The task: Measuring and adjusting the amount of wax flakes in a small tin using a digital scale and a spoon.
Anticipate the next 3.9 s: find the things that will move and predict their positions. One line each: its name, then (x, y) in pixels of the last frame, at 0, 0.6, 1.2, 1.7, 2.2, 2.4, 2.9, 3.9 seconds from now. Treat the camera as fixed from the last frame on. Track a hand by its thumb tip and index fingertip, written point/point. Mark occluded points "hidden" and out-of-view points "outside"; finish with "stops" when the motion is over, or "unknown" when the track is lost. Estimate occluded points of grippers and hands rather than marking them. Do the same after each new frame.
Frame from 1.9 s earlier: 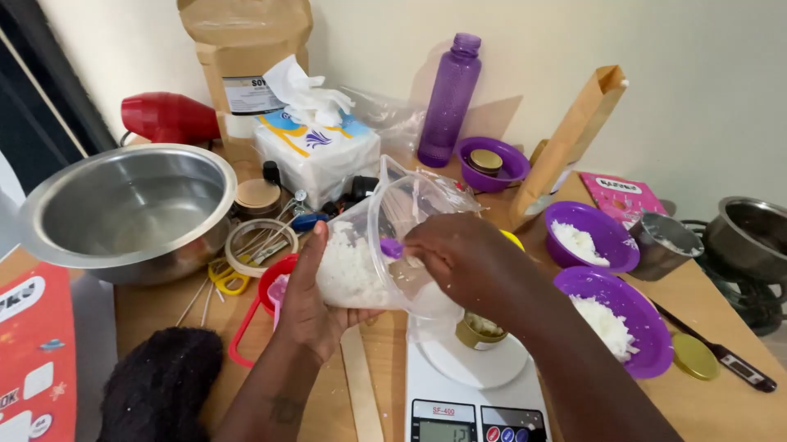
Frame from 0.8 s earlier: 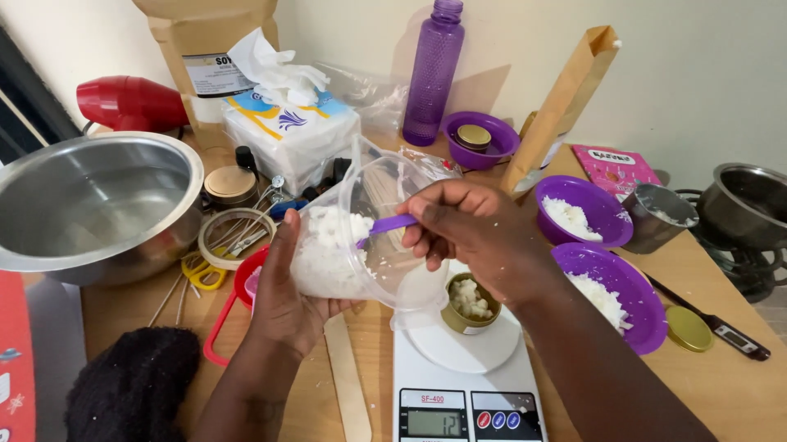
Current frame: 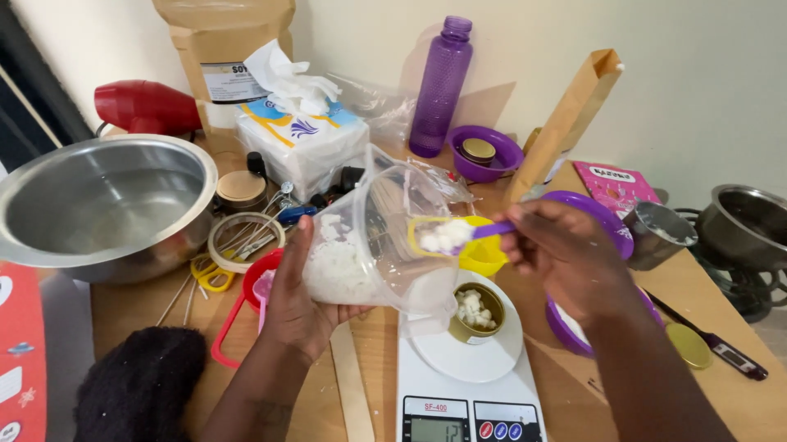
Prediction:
purple measuring spoon: (477, 232) (510, 286) (501, 299) (513, 290) (503, 291) (515, 281) (519, 270) (521, 276)
right hand: (518, 214)/(500, 220) (540, 266)/(526, 272) (523, 256)/(527, 288) (543, 245)/(535, 270) (535, 249)/(525, 273) (553, 244)/(545, 267) (563, 238)/(557, 264) (571, 241)/(551, 259)

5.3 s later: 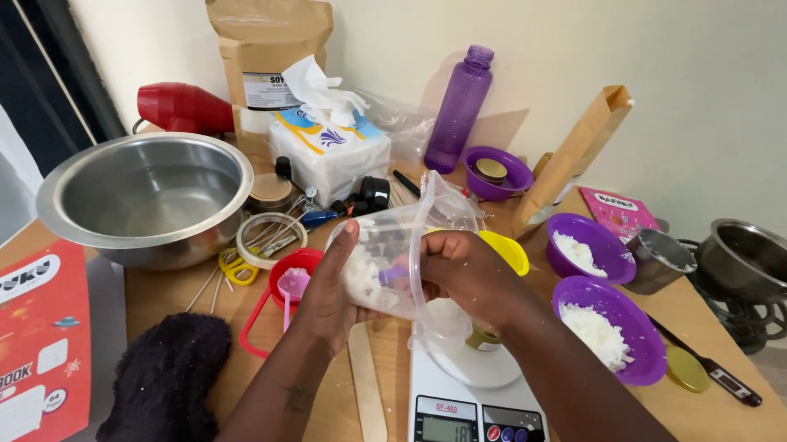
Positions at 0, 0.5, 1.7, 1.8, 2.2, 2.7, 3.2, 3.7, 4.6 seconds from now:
clear plastic measuring jug: (391, 260) (403, 253) (396, 247) (396, 245) (399, 246) stops
purple measuring spoon: (396, 274) (451, 254) (526, 297) (527, 299) (517, 315) (515, 316) (509, 316) (516, 310) (524, 291)
left hand: (351, 217)/(381, 243) (345, 215)/(375, 241) (334, 220)/(360, 224) (336, 220)/(362, 226) (343, 221)/(364, 226) stops
right hand: (403, 257)/(397, 267) (484, 242)/(475, 249) (555, 287)/(542, 289) (558, 288)/(546, 291) (540, 294)/(538, 307) (532, 313)/(524, 311) (529, 297)/(529, 311) (540, 286)/(544, 302) (550, 282)/(549, 289)

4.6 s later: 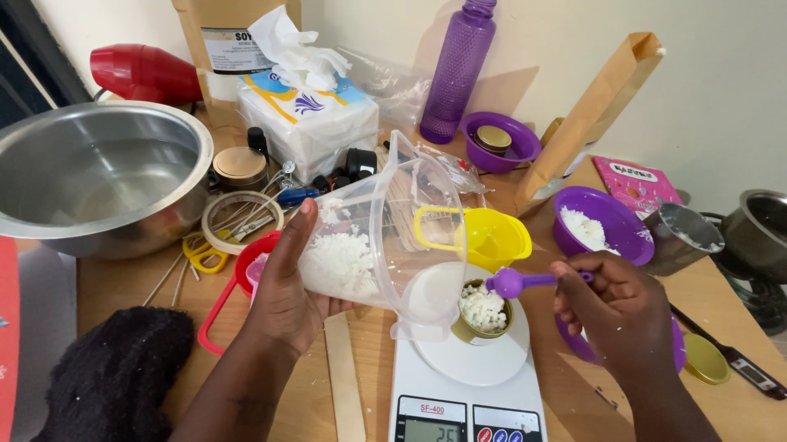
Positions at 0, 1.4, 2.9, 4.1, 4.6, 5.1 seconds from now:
purple measuring spoon: (526, 281) (548, 261) (443, 226) (518, 305) stops
left hand: (305, 206)/(339, 208) (303, 208)/(343, 211) (317, 198)/(358, 229) (307, 207)/(342, 209) stops
right hand: (557, 271)/(555, 280) (605, 257)/(587, 259) (473, 212)/(461, 216) (544, 293)/(531, 297) (542, 311)/(531, 300) (547, 291)/(539, 300)

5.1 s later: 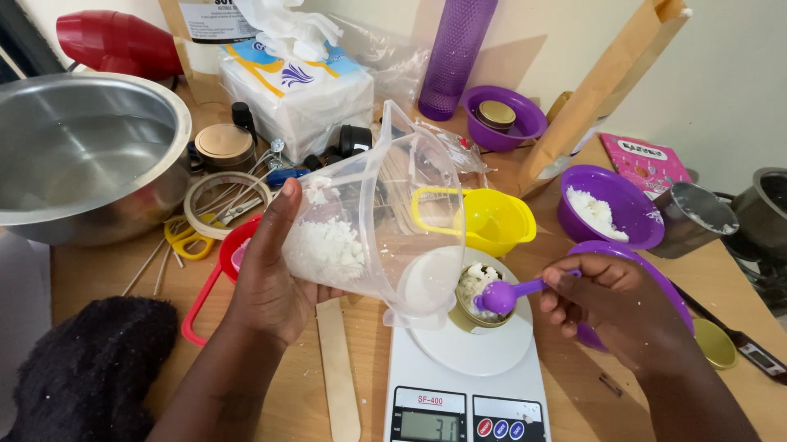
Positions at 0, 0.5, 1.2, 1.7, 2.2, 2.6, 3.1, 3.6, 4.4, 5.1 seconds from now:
purple measuring spoon: (518, 291) (520, 284) (515, 288) (541, 278) (535, 277) (523, 278) (520, 279) (522, 283) (498, 301) (491, 308)
left hand: (288, 188)/(328, 186) (288, 187)/(328, 188) (290, 188)/(330, 190) (289, 187)/(331, 184) (290, 186)/(329, 187) (291, 188)/(330, 189) (289, 187)/(328, 189) (292, 186)/(330, 189) (291, 187)/(328, 187) (273, 182)/(317, 186)
right hand: (551, 275)/(542, 284) (554, 269)/(548, 280) (548, 270)/(543, 284) (581, 262)/(569, 262) (566, 291)/(560, 267) (570, 300)/(553, 289) (565, 305)/(550, 289) (565, 308)/(556, 303) (534, 326)/(517, 310) (460, 321)/(493, 241)

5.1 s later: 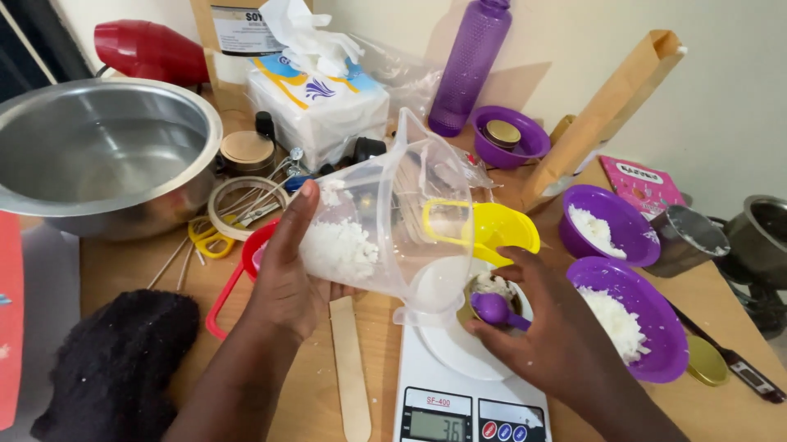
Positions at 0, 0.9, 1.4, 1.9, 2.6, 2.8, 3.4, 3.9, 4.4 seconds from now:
clear plastic measuring jug: (385, 221) (381, 217) (388, 221) (385, 220) (403, 228) (404, 238) (398, 236) (394, 235) (391, 232)
purple measuring spoon: (502, 314) (522, 357) (619, 434) (640, 439) (629, 433) (618, 428) (643, 433) stops
small gold tin: (488, 303) (507, 345) (604, 419) (630, 426) (621, 421) (613, 419) (610, 412) stops
left hand: (309, 189)/(343, 194) (290, 185)/(337, 184) (300, 187)/(347, 186) (300, 189)/(342, 184) (329, 190)/(375, 194) (331, 202)/(381, 201) (336, 194)/(352, 193) (332, 193)/(352, 183) (320, 193)/(345, 184)
right hand: (469, 327)/(502, 253) (491, 385)/(513, 289) outside/(624, 369) outside/(637, 387) (595, 437)/(631, 383) (584, 439)/(621, 384) (624, 378)/(629, 351) (481, 289)/(480, 286) (469, 281)/(469, 296)

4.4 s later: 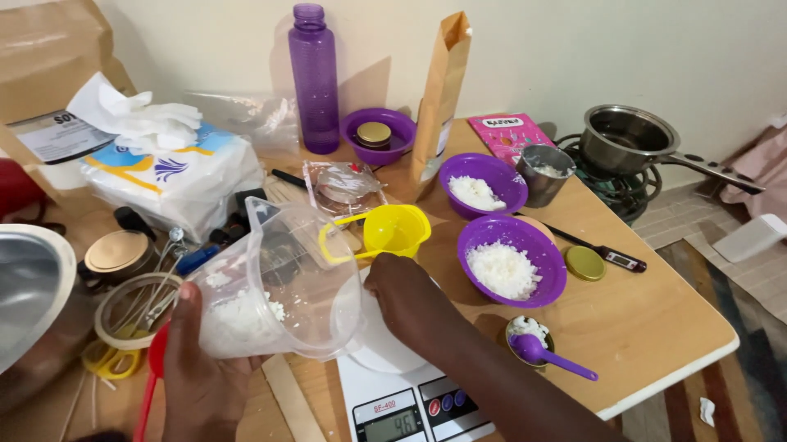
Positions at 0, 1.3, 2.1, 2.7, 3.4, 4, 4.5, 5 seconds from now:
clear plastic measuring jug: (280, 285) (271, 284) (293, 294) (288, 288) (297, 289) (279, 282) (280, 281) (264, 281)
purple measuring spoon: (548, 357) (548, 357) (548, 357) (546, 357) (345, 289) (285, 315) stops
small gold tin: (526, 341) (526, 341) (526, 341) (526, 341) (526, 341) (526, 341) (486, 269) (260, 279)
left hand: (187, 287)/(222, 258) (173, 291)/(214, 269) (191, 287)/(240, 269) (183, 291)/(235, 268) (200, 287)/(248, 267) (188, 291)/(250, 260) (179, 288)/(252, 268) (173, 287)/(249, 279)
right hand: (379, 288)/(383, 301) (389, 287)/(380, 295) (488, 323)/(487, 291) (553, 375)/(564, 376) (382, 304)/(370, 281) (521, 370)/(563, 320) (455, 310)/(481, 234) (265, 324)/(224, 245)

